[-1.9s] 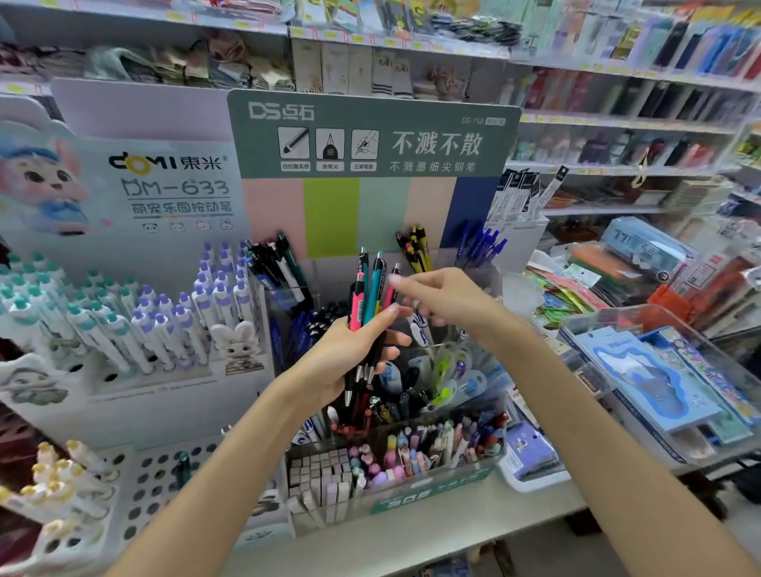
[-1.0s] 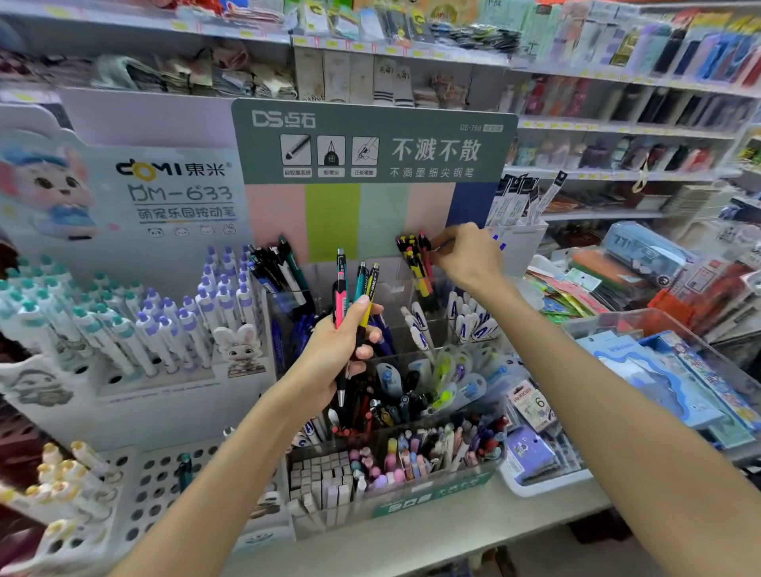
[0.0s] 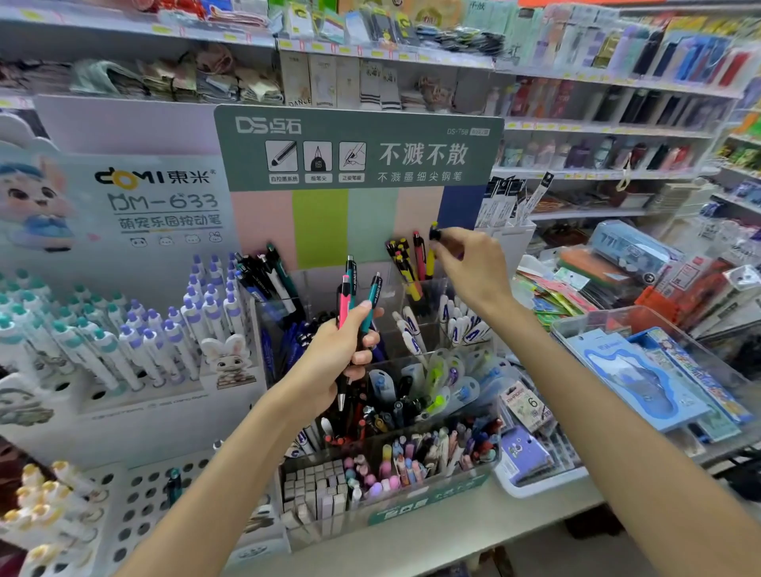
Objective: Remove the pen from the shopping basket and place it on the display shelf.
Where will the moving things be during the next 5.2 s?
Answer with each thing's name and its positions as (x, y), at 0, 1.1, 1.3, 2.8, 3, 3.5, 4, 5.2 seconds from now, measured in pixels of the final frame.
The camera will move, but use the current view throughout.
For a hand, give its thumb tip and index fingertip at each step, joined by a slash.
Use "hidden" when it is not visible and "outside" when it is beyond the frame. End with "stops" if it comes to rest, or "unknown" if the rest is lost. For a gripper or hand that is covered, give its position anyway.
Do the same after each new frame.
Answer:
teal pen: (370, 307) (426, 257) (458, 238) hidden hidden hidden hidden hidden
teal pen: (351, 285) (347, 296) (346, 299) (480, 222) (441, 246) (429, 262) (429, 262) hidden
pink and black pen: (344, 314) (338, 329) (334, 331) (346, 338) (360, 336) (368, 270) (423, 286) hidden
left hand: (368, 302)/(388, 312) (362, 300)/(386, 296) (361, 310)/(380, 308) (358, 291)/(386, 299) (357, 284)/(391, 305) (378, 249)/(339, 215) (423, 258)/(411, 236) outside
right hand: (433, 242)/(432, 237) (445, 241)/(436, 238) (472, 225)/(472, 218) (505, 201)/(489, 202) (444, 230)/(442, 238) (428, 262)/(433, 255) (472, 287)/(464, 277) outside

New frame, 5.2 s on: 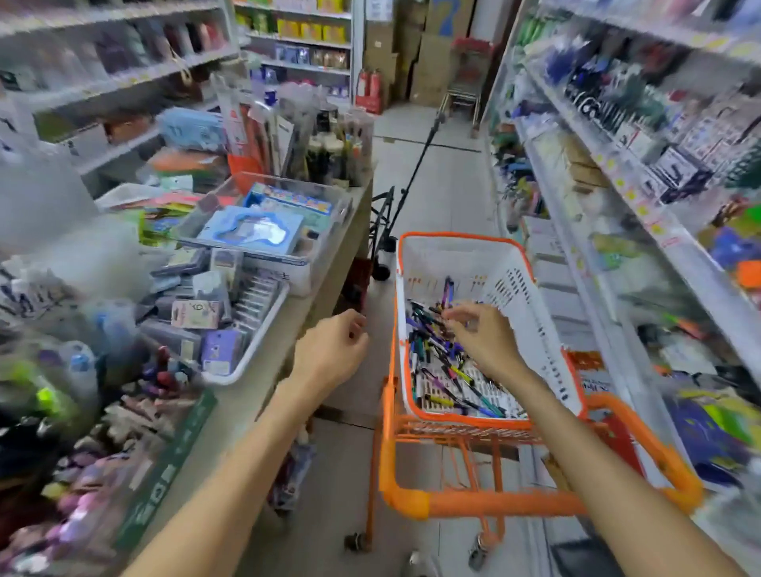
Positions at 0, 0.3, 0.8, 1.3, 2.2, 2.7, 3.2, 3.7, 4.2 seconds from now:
bunch of assorted pens: hidden hidden hidden hidden (428, 325) (445, 343) (460, 339) (455, 360) (447, 339)
left hand: (364, 330)/(366, 319) (433, 324)/(440, 324) (426, 351)/(425, 349) (432, 338)/(421, 343) (436, 333)/(436, 338) (452, 327)/(454, 332) (475, 340)/(474, 346) (466, 331)/(475, 345) (450, 327)/(458, 326)
right hand: (451, 322)/(441, 320) (503, 326)/(496, 325) (484, 340)/(481, 332) (459, 362)/(450, 323) (467, 362)/(457, 350) (471, 326)/(461, 328) (466, 317)/(459, 330) (467, 325)/(469, 330) (467, 322)/(467, 326)

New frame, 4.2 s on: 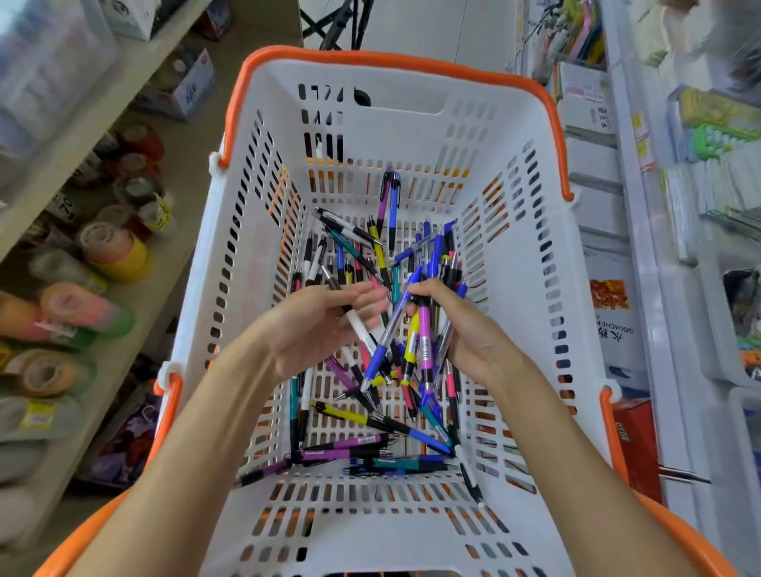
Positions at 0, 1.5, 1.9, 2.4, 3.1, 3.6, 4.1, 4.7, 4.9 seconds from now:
bunch of assorted pens: (354, 321) (375, 326) (332, 297) (365, 277) (374, 290) (326, 296) (307, 291) (325, 302) (326, 292)
bunch of mostly blue pens: (422, 331) (429, 329) (434, 327) (444, 316) (437, 314) (477, 284) (464, 308) (438, 314) (414, 327)
left hand: (361, 297)/(383, 291) (402, 342)/(368, 355) (347, 296)/(335, 294) (380, 284)/(392, 276) (391, 294)/(386, 308) (340, 273)/(350, 276) (311, 240)/(319, 274) (360, 251)/(366, 275) (343, 244)/(366, 274)
right hand: (400, 290)/(398, 297) (391, 300)/(397, 320) (410, 288)/(409, 304) (422, 278)/(420, 289) (401, 284)/(404, 303) (452, 245)/(443, 247) (427, 270)/(418, 280) (397, 279)/(396, 281) (364, 304)/(362, 311)

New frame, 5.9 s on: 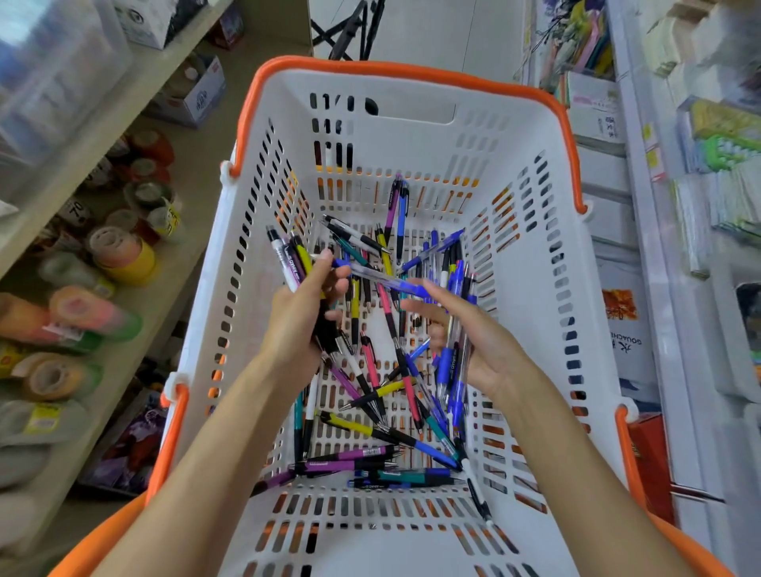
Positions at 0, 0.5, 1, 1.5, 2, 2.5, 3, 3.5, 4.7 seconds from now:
bunch of assorted pens: (312, 297) (357, 318) (361, 329) (370, 323) (362, 321) (369, 333) (353, 313) (381, 333) (344, 300)
bunch of mostly blue pens: (454, 339) (458, 339) (430, 347) (436, 353) (433, 350) (425, 356) (432, 336) (428, 345) hidden
left hand: (328, 252)/(349, 266) (395, 305)/(404, 321) (388, 296)/(394, 322) (424, 318)/(399, 345) (395, 309)/(390, 332) (431, 324)/(392, 348) (387, 281)/(383, 311) (429, 322)/(400, 347) (361, 281)/(382, 269)
right hand: (421, 281)/(403, 284) (411, 299)/(409, 306) (417, 278)/(391, 304) (411, 281)/(409, 309) (420, 281)/(405, 294) (416, 270)/(405, 290) (452, 272)/(416, 287) (412, 283)/(428, 326) (366, 329)/(366, 288)

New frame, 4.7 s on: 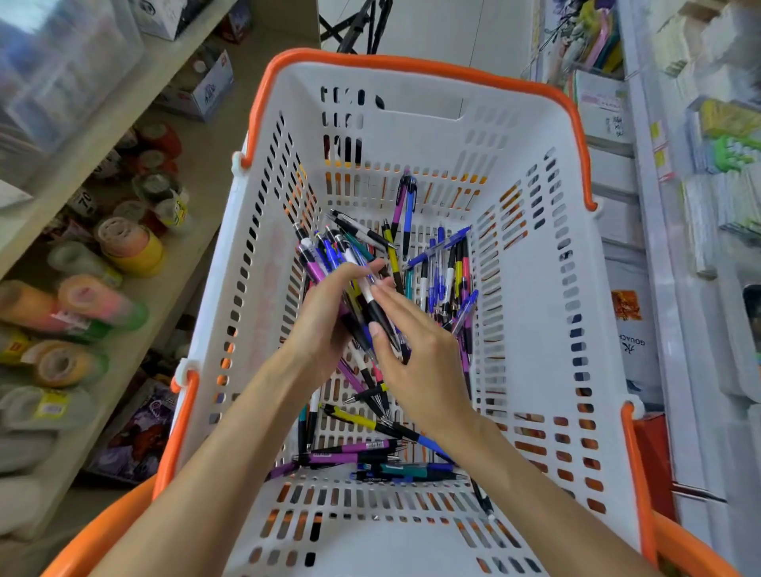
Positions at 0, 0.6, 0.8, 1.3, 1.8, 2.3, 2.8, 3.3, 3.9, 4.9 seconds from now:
bunch of assorted pens: (352, 292) (302, 402) (74, 503) hidden hidden hidden hidden hidden hidden hidden
white and black pen: (378, 312) (347, 383) (163, 443) hidden hidden hidden hidden hidden hidden hidden
clear blue pen: hidden (340, 488) outside hidden hidden hidden hidden hidden hidden hidden
left hand: (369, 273)/(390, 262) (389, 378)/(378, 405) (174, 419)/(191, 457) unknown
right hand: (373, 321)/(373, 280) (319, 240)/(279, 255) (107, 274)/(71, 301) unknown

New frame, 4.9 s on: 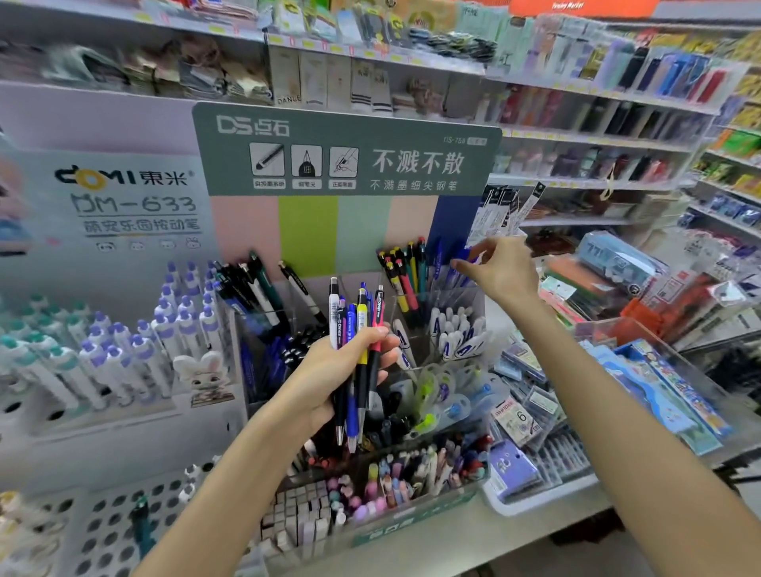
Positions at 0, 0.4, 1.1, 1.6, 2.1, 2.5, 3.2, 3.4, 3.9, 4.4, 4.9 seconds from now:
bunch of assorted pens: (356, 357) (363, 361) (351, 359) (351, 355) (370, 352) (361, 356) (360, 355) (355, 358) (340, 360) (361, 360) (350, 362)
pink and black pen: (377, 333) (387, 330) (421, 277) (415, 267) hidden hidden hidden hidden hidden hidden hidden
clear blue pen: hidden (376, 310) (377, 323) (379, 325) (495, 249) (458, 274) hidden hidden hidden hidden hidden
yellow and black pen: hidden (373, 340) (362, 353) (364, 349) (386, 341) (377, 342) (452, 254) (431, 262) (416, 285) hidden hidden
yellow and black pen: hidden hidden hidden hidden hidden hidden (372, 346) (368, 350) (353, 353) (395, 334) (451, 246)
left hand: (387, 327)/(396, 329) (396, 333)/(401, 335) (378, 328)/(392, 335) (382, 323)/(389, 320) (401, 317)/(409, 323) (382, 325)/(394, 337) (381, 311)/(395, 312) (377, 321)/(391, 323) (362, 321)/(376, 321) (394, 320)/(406, 326) (377, 322)/(380, 337)
right hand: (451, 260)/(468, 257) (383, 299)/(384, 318) (419, 258)/(426, 254) (387, 291)/(387, 294) (500, 232)/(503, 232) (452, 262)/(466, 265) (480, 222)/(471, 229) (433, 236)/(436, 233) (409, 270)/(416, 256) (405, 286)/(401, 291) (470, 207)/(469, 198)

